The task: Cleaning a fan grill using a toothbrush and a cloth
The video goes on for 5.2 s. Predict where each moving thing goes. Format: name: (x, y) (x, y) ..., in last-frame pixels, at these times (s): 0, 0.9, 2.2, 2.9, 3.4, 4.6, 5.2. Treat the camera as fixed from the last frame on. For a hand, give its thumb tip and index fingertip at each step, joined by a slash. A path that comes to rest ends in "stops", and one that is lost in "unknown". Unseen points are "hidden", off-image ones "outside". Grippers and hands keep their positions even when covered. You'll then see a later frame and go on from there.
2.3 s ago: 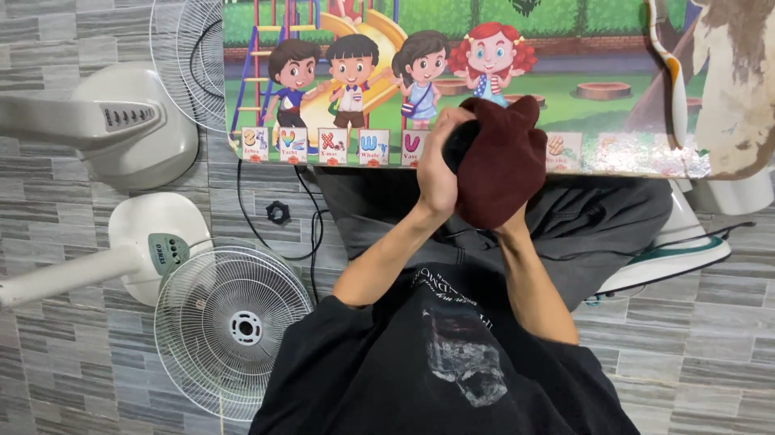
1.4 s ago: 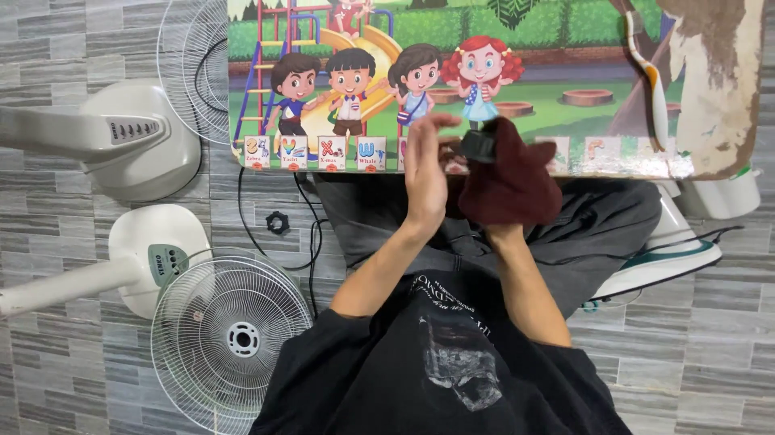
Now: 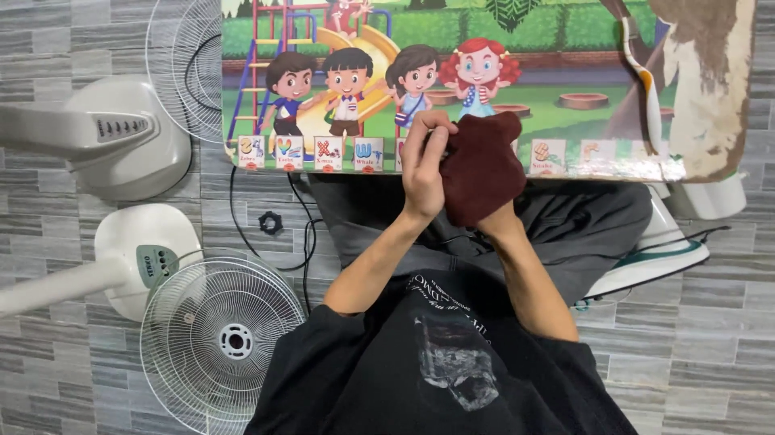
maroon cloth: (482, 167) (482, 74) stops
black round fan blade cap: hidden (411, 141) (410, 159) (409, 151) (420, 139) (425, 145) (417, 134)
orange and white toothbrush: (645, 81) (602, 44) (424, 166) (436, 171) (435, 167) (440, 156) (449, 176)
left hand: (445, 129)/(459, 125) (385, 113)/(406, 112) (366, 163)/(399, 147) (384, 113)/(402, 140) (395, 110)/(405, 128) (392, 114)/(419, 132) (385, 104)/(407, 122)
right hand: (444, 141)/(446, 117) (612, 80)/(635, 70) (452, 189)/(445, 176) (459, 184)/(445, 178) (455, 186)/(451, 192) (461, 172)/(456, 172) (467, 185)/(463, 171)

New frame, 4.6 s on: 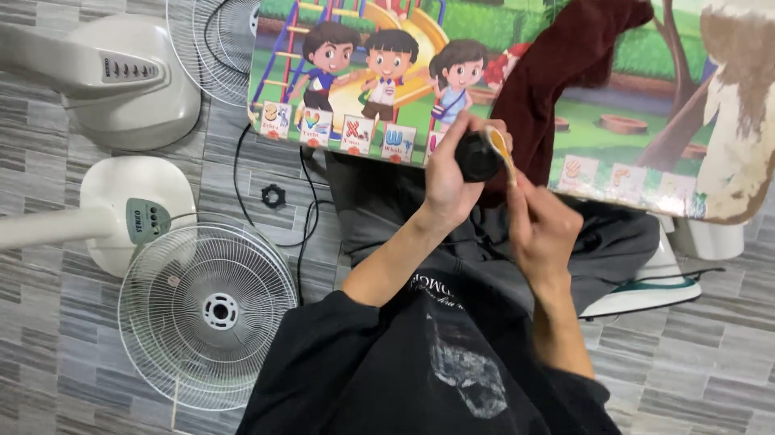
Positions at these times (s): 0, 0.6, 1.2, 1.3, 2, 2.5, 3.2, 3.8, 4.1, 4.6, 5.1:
maroon cloth: (545, 75) (545, 75) (545, 75) (545, 75) (545, 75) (545, 75) (545, 75) (545, 75) (545, 75) (551, 97) (639, 163)
black round fan blade cap: (480, 155) (469, 140) (461, 152) (456, 148) (533, 199) (535, 210) (348, 204) (286, 202) (280, 205) stops
orange and white toothbrush: (512, 179) (510, 199) (503, 212) (530, 196) (577, 183) (601, 211) (531, 200) (525, 213) (575, 202) (587, 81) outside
left hand: (451, 114)/(477, 141) (442, 100)/(464, 126) (411, 118)/(479, 128) (416, 108)/(465, 123) (523, 220)/(523, 184) (513, 214)/(536, 220) (333, 188)/(336, 174) (283, 198)/(281, 199) (269, 201)/(264, 204) (316, 171)/(296, 168) (585, 199)/(567, 122)
right hand: (509, 191)/(503, 189) (510, 204)/(509, 189) (505, 216)/(500, 207) (524, 209)/(515, 217) (548, 190)/(544, 178) (564, 208)/(549, 184) (505, 209)/(505, 203) (510, 221)/(505, 214) (548, 209)/(549, 201) (546, 107)/(576, 118) outside

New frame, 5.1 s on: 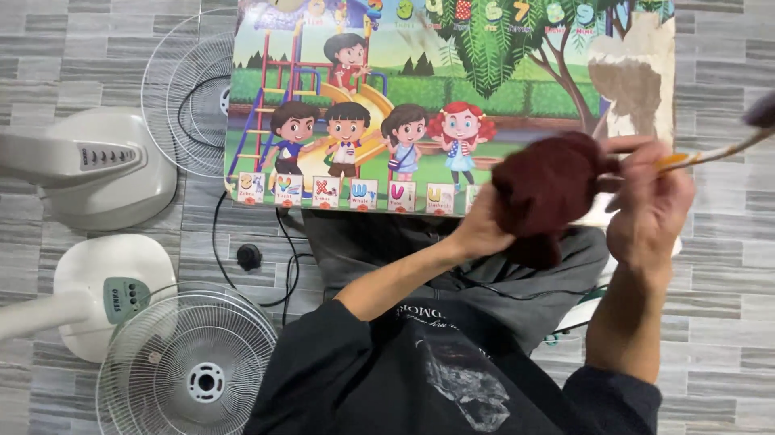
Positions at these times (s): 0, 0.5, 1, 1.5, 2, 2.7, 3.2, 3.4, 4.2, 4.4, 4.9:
maroon cloth: (545, 191) (314, 254) (339, 251) (340, 256) (335, 251) (341, 249) (344, 252) (342, 254) (338, 255) (338, 255) (324, 249)
orange and white toothbrush: (696, 156) (495, 109) (484, 95) (443, 71) (420, 50) (427, 92) (409, 83) (413, 68) (404, 71) (381, 84) (313, 99)
left hand: (509, 223)/(483, 164) (335, 264)/(331, 235) (356, 256)/(354, 247) (353, 267)/(348, 242) (344, 259)/(341, 236) (352, 249)/(348, 234) (354, 253)/(347, 234) (351, 256)/(344, 237) (341, 257)/(339, 238) (337, 255)/(339, 239) (299, 247)/(329, 231)
right hand: (630, 179)/(628, 184) (498, 124)/(498, 130) (484, 103)/(487, 120) (449, 80)/(451, 93) (430, 59)/(437, 76) (435, 112)/(435, 108) (416, 107)/(417, 96) (420, 96)/(420, 85) (411, 84)/(411, 82) (389, 102)/(389, 94) (327, 101)/(332, 105)

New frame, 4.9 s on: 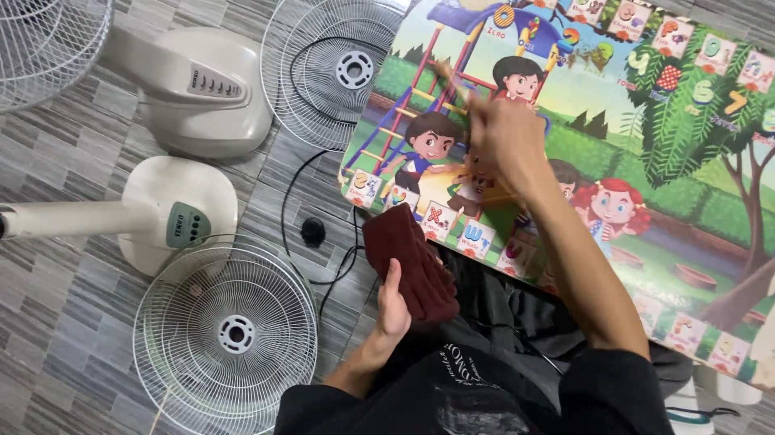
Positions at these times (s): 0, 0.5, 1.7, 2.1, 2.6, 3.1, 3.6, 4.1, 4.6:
maroon cloth: (408, 261) (412, 258) (495, 226) (701, 296) hidden hidden hidden hidden hidden
orange and white toothbrush: (463, 92) (560, 112) (552, 296) outside (701, 329) (623, 297) (565, 274) (594, 271) (568, 297)
white wire fan grill: (236, 334) (236, 334) (236, 334) (236, 334) (236, 334) (236, 334) (212, 339) (163, 357) (321, 206)
left hand: (391, 259)/(425, 248) (399, 257)/(409, 237) (426, 172)/(467, 157) (625, 242)/(633, 211) (609, 331)/(619, 297) (220, 380)/(200, 410) (215, 404)/(221, 399) (178, 423)/(179, 416) (156, 350)/(162, 333)
right hand: (479, 102)/(480, 106) (566, 135)/(556, 138) (574, 315)/(572, 312) (741, 343)/(761, 360) unknown

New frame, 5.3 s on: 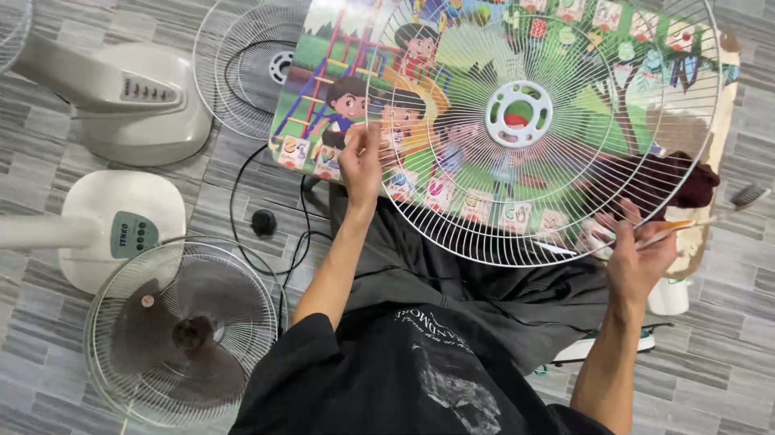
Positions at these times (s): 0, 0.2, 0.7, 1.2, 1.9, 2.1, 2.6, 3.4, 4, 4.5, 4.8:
orange and white toothbrush: (681, 226) (683, 221) (684, 226) (517, 151) (493, 154) (501, 133) (491, 141) (465, 171) (460, 176) (453, 163) (451, 169)
white wire fan grill: (518, 115) (517, 120) (510, 126) (512, 127) (506, 124) (504, 126) (507, 125) (507, 126) (506, 127) stops
left hand: (374, 130)/(383, 132) (389, 144)/(390, 136) (389, 173)/(394, 145) (389, 180)/(390, 138) (386, 182)/(388, 141) (385, 182)/(386, 143) (389, 179)/(390, 143) (389, 179)/(389, 140) stops
right hand: (623, 223)/(644, 233) (624, 224)/(644, 231) (646, 227)/(650, 233) (530, 158)/(529, 150) (517, 149)/(513, 145) (510, 138)/(513, 138) (502, 147)/(494, 137) (482, 165)/(481, 155) (468, 181)/(468, 176) (459, 180)/(464, 176) (456, 186)/(462, 184)

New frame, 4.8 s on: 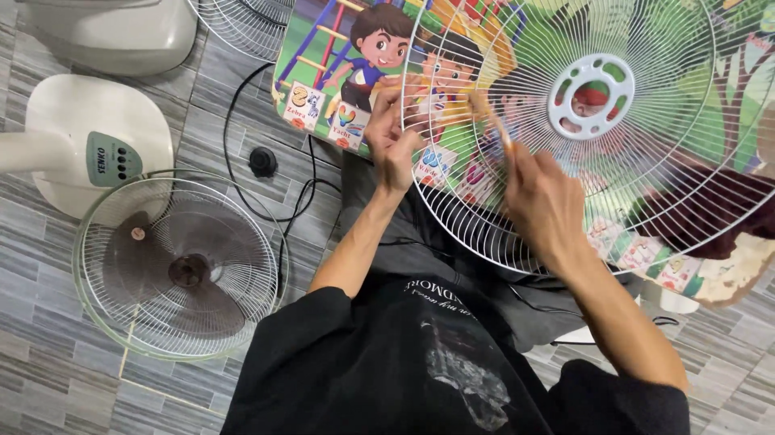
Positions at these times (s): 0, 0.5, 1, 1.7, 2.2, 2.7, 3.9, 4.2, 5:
orange and white toothbrush: (501, 133) (503, 122) (497, 162) (550, 62) (582, 39) (617, 45) (584, 172) (562, 101) (553, 110)
white wire fan grill: (591, 97) (588, 94) (590, 92) (594, 93) (596, 96) (598, 89) (585, 88) (587, 81) (592, 82)
left hand: (423, 139)/(417, 82) (419, 140)/(414, 83) (417, 140)/(414, 85) (418, 140)/(413, 83) (414, 142)/(418, 84) (412, 143)/(421, 86) (404, 142)/(410, 80) (404, 141)/(408, 75) (409, 135)/(399, 72)
right hand: (503, 159)/(510, 154) (507, 149)/(514, 148) (498, 172)/(510, 166) (549, 89)/(557, 98) (582, 69)/(582, 62) (615, 70)/(619, 54) (596, 180)/(595, 161) (577, 135)/(577, 114) (580, 119)/(576, 107)

